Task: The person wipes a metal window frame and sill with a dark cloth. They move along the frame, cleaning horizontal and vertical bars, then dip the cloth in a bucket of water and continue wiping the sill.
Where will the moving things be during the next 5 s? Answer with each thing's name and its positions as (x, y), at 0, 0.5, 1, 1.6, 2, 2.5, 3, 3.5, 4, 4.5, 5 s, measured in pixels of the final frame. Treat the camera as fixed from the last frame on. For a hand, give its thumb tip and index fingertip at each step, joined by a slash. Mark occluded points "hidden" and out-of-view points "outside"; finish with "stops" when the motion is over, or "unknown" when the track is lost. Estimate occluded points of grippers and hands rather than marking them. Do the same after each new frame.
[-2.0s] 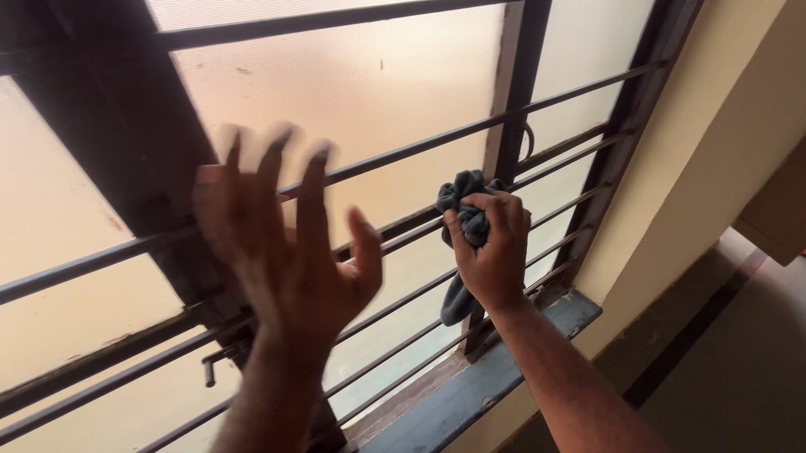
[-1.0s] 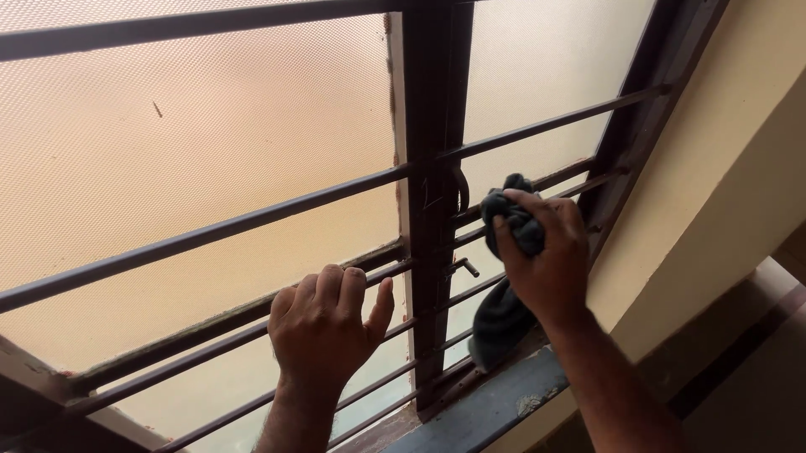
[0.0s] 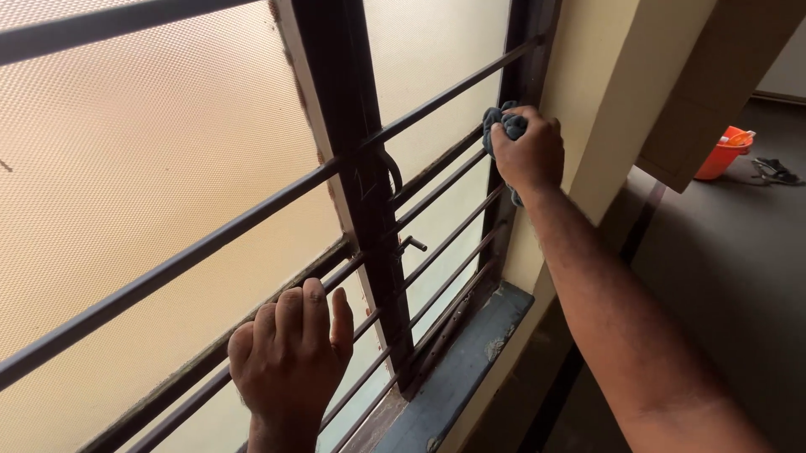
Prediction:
dark grey cloth: (502, 127) (513, 140) (580, 51) (540, 33) (481, 79) (484, 63) (422, 127) (402, 140) (415, 121) outside (558, 17)
left hand: (331, 293)/(306, 293) (403, 267)/(396, 271) (418, 150)/(354, 132) (402, 187)/(338, 168) (311, 229)/(265, 248) (298, 213)/(248, 255) (297, 208)/(246, 233) (286, 221)/(238, 233) (407, 191)/(372, 149) (421, 171)/(388, 142) (426, 163)/(375, 147)
right hand: (496, 125)/(510, 115) (503, 137)/(514, 125) (566, 55)/(583, 24) (531, 31)/(532, 21) (472, 76)/(479, 59) (471, 55)/(480, 44) (410, 124)/(422, 107) (386, 144)/(404, 125) (406, 126)/(420, 106) outside (552, 22)/outside

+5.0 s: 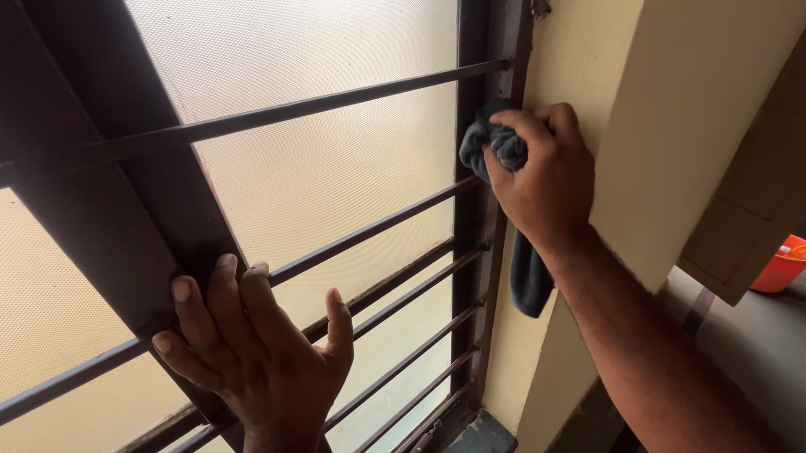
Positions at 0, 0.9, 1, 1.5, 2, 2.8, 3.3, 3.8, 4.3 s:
dark grey cloth: (494, 145) (484, 189) (478, 200) (467, 293) (461, 293) (452, 300) (423, 371) (379, 404) (393, 388)
left hand: (318, 299)/(253, 280) (309, 299)/(244, 259) (305, 297)/(242, 258) (300, 299)/(230, 263) (305, 298)/(235, 256) (294, 297)/(217, 264) (305, 297)/(245, 253) outside outside
right hand: (489, 148)/(503, 120) (475, 184)/(487, 170) (470, 199)/(478, 189) (462, 291)/(480, 279) (456, 289)/(470, 272) (446, 302)/(454, 287) (420, 380)/(422, 349) (377, 415)/(384, 386) (391, 392)/(402, 373)

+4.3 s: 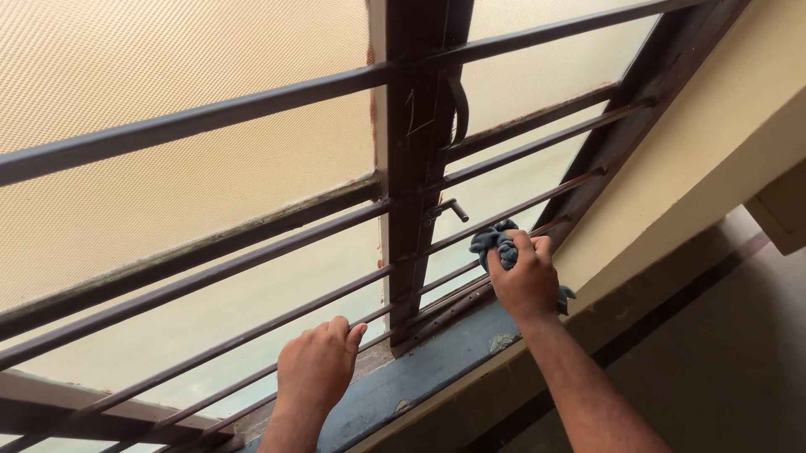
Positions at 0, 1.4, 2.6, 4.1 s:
dark grey cloth: (495, 245) (428, 319) (524, 255) (379, 353)
left hand: (363, 327)/(341, 348) (369, 332)/(351, 348) (370, 328)/(346, 325) (371, 418)/(346, 383)
right hand: (493, 248)/(508, 234) (425, 312)/(437, 294) (519, 254)/(530, 238) (397, 366)/(372, 340)

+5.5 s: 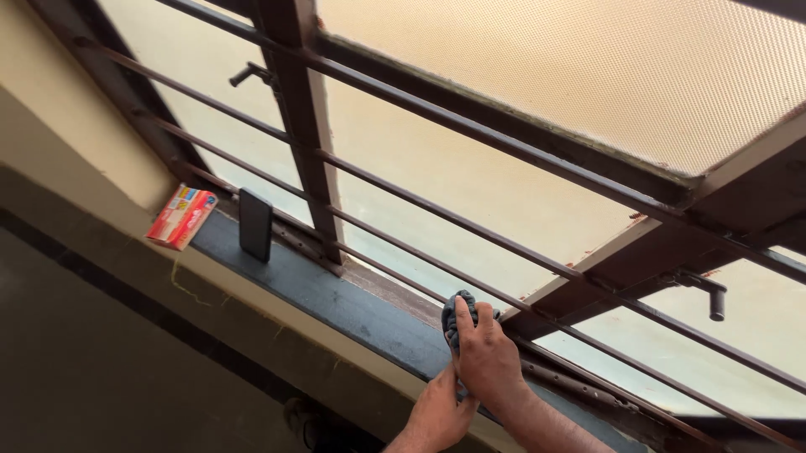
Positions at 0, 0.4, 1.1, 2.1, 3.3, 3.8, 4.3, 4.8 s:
dark grey cloth: (458, 320) (403, 287) (358, 266) (389, 252) (502, 287) (355, 205) (420, 222) (415, 291)
left hand: (478, 392)/(463, 362) (409, 335)/(404, 315) (361, 299)/(392, 293) (398, 321)/(403, 325) (465, 311)/(473, 302) (340, 268)/(343, 252) (412, 263)/(420, 242) (382, 303)/(402, 284)
right hand: (455, 343)/(461, 295) (408, 309)/(402, 266) (358, 290)/(360, 243) (389, 252)/(391, 225) (515, 301)/(525, 256) (372, 195)/(377, 182) (432, 222)/(442, 189) (411, 317)/(420, 250)

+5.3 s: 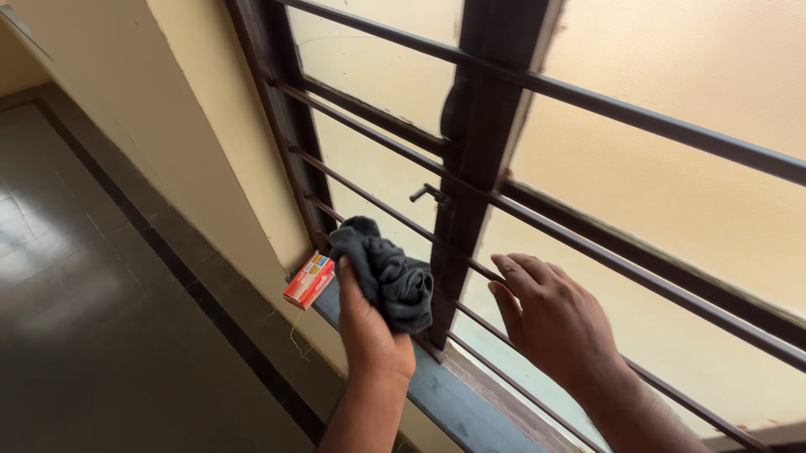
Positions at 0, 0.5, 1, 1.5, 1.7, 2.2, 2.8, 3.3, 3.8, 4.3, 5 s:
dark grey cloth: (387, 274) (327, 168) (360, 192) (431, 244) (419, 224) (385, 195) (331, 155) (326, 154) (367, 177) (385, 185) (366, 176)
left hand: (344, 262)/(369, 247) (312, 154)/(289, 173) (368, 186)/(330, 189) (441, 234)/(406, 243) (433, 216)/(386, 218) (389, 185)/(342, 184) (331, 143)/(305, 157) (320, 140)/(296, 162) (371, 164)/(340, 175) (384, 176)/(333, 171) (394, 178)/(362, 154)
right hand: (489, 290)/(493, 261) (492, 302)/(504, 283) (475, 300)/(487, 284) (487, 310)/(498, 277) (487, 309)/(498, 277) (486, 315)/(494, 265) (325, 118)/(330, 77) (331, 108)/(345, 102) (329, 102)/(347, 105) (333, 103)/(339, 109) (338, 105)/(337, 105)

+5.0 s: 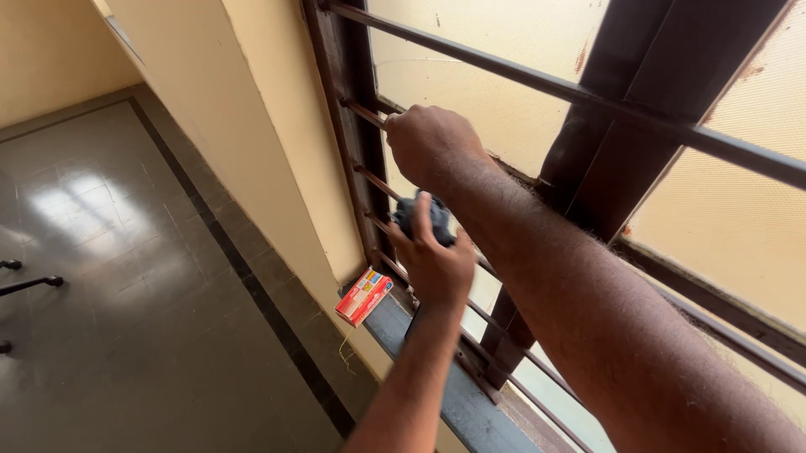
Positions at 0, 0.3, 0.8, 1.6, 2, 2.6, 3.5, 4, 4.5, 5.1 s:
dark grey cloth: (424, 218) (448, 244) (366, 198) (472, 301) (404, 244) (419, 201) (472, 182) (399, 117) (527, 316) (483, 259)
left hand: (453, 223)/(422, 195) (477, 245)/(456, 222) (369, 200)/(352, 193) (483, 313)/(471, 296) (394, 242)/(386, 235) (422, 199)/(412, 189) (480, 186)/(465, 159) (404, 115)/(395, 101) (517, 311)/(510, 285) (491, 257)/(453, 241)
right hand: (405, 146)/(403, 144) (390, 139)/(403, 138) (396, 140)/(409, 139) (389, 140)/(402, 137) (389, 141)/(403, 140) (395, 141)/(413, 143) (583, 257)/(595, 253) (582, 281)/(599, 251) (625, 284)/(612, 244) (617, 292)/(603, 248)

